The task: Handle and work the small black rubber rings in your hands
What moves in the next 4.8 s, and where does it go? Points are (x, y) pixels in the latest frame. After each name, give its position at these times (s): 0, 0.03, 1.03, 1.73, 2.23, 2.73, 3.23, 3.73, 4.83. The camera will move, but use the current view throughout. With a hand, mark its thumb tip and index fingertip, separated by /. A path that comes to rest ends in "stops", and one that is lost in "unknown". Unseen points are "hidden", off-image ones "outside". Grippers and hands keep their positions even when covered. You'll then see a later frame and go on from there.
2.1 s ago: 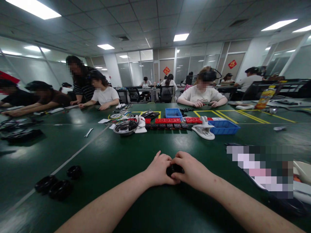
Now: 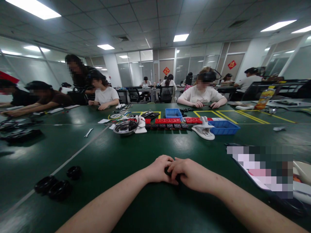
left hand: (177, 186)/(178, 174) (177, 187)/(178, 175) (181, 186)/(178, 167) (177, 187)/(177, 178) (180, 186)/(179, 161) (182, 188)/(178, 168) (179, 185)/(179, 170) (176, 186)/(179, 175) (182, 187)/(177, 169)
right hand: (181, 177)/(173, 187) (180, 177)/(175, 189) (175, 175)/(173, 168) (184, 175)/(174, 185) (174, 168)/(170, 160) (174, 174)/(174, 169) (178, 177)/(171, 171) (179, 180)/(170, 188) (173, 174)/(175, 169)

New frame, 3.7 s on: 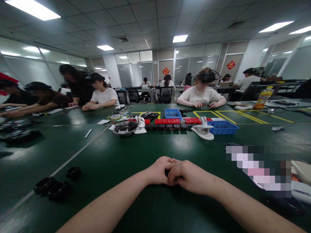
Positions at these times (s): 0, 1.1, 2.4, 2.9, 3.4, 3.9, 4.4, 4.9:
black ring cap: (174, 175) (176, 169) (177, 170) (177, 169) (176, 175) (177, 177) (177, 169) (177, 168)
left hand: (176, 186)/(179, 175) (182, 187)/(176, 169) (184, 189)/(177, 167) (183, 186)/(177, 168) (176, 189)/(178, 177) (177, 190)/(180, 171) (184, 185)/(176, 167) (181, 183)/(177, 168)
right hand: (178, 180)/(169, 188) (173, 174)/(174, 169) (173, 172)/(176, 168) (174, 174)/(176, 169) (183, 182)/(170, 179) (180, 180)/(169, 184) (173, 173)/(174, 169) (173, 173)/(174, 167)

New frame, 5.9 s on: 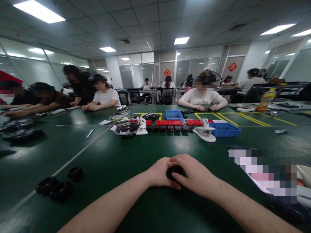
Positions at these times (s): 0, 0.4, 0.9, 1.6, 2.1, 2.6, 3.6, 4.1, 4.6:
black ring cap: (176, 172) (176, 171) (176, 168) (182, 160) stops
black threaded ring: (169, 174) (171, 172) (170, 172) (168, 161) (168, 160) (169, 161) hidden hidden hidden
left hand: (179, 189)/(182, 167) (180, 185)/(177, 170) (179, 182)/(176, 171) (174, 168)/(168, 160) (173, 162)/(167, 149) (163, 151)/(162, 146) (154, 146)/(158, 144) (156, 146)/(159, 145) (163, 149)/(161, 145)
right hand: (175, 174)/(169, 166) (173, 174)/(172, 168) (173, 172)/(174, 168) (185, 164)/(183, 160) (181, 162)/(178, 152) (173, 165)/(171, 153) unknown

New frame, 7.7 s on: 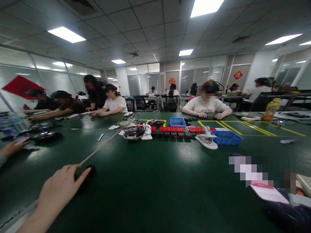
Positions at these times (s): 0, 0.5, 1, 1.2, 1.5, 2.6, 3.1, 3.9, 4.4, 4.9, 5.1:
wide black ring fitting: hidden (84, 198) (171, 190) (182, 186) (181, 184) (174, 183) (179, 186) (177, 186) (175, 186) (181, 182) (180, 180)
left hand: (90, 168)/(83, 166) (94, 196)/(90, 191) (173, 195)/(174, 186) (183, 191)/(186, 177) (180, 189)/(184, 173) (179, 199)/(182, 183) (182, 202)/(185, 178) (180, 200)/(181, 187) (181, 203)/(185, 182) (183, 195)/(181, 180) (182, 191)/(179, 177)

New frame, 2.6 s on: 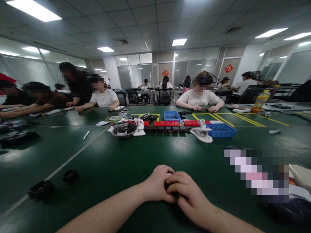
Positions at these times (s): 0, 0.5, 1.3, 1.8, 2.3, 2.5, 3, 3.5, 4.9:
wide black ring fitting: (170, 187) (175, 190) (172, 190) (171, 191) (177, 184) (176, 181) (174, 186) (178, 182) (177, 183)
left hand: (174, 202)/(178, 184) (178, 205)/(181, 178) (176, 203)/(177, 189) (178, 207)/(181, 183) (179, 198)/(177, 180) (178, 192)/(174, 177) (178, 197)/(177, 185) (185, 205)/(178, 175) (182, 200)/(175, 179)
right hand: (180, 195)/(168, 196) (179, 196)/(169, 185) (180, 196)/(169, 193) (184, 207)/(172, 204) (173, 185)/(173, 179) (173, 182)/(171, 175) (184, 193)/(176, 195) (172, 183)/(177, 174) (172, 185)/(177, 177)

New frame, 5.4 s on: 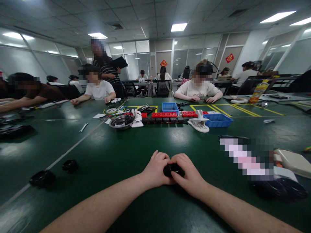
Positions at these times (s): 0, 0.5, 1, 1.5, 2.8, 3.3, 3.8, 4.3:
wide black ring fitting: (173, 170) (172, 175) (174, 171) (173, 174) (173, 172) (169, 173) (174, 169) (169, 154)
left hand: (176, 182)/(174, 167) (175, 185)/(177, 167) (178, 184)/(174, 168) (174, 185)/(174, 173) (175, 184)/(175, 169) (175, 185)/(177, 172) (179, 182)/(175, 166) (170, 165)/(169, 154)
right hand: (175, 172)/(170, 167) (177, 181)/(169, 181) (171, 171)/(174, 167) (178, 179)/(171, 177) (173, 174)/(169, 168) (179, 179)/(174, 187) (170, 169)/(174, 165) (168, 157)/(165, 152)

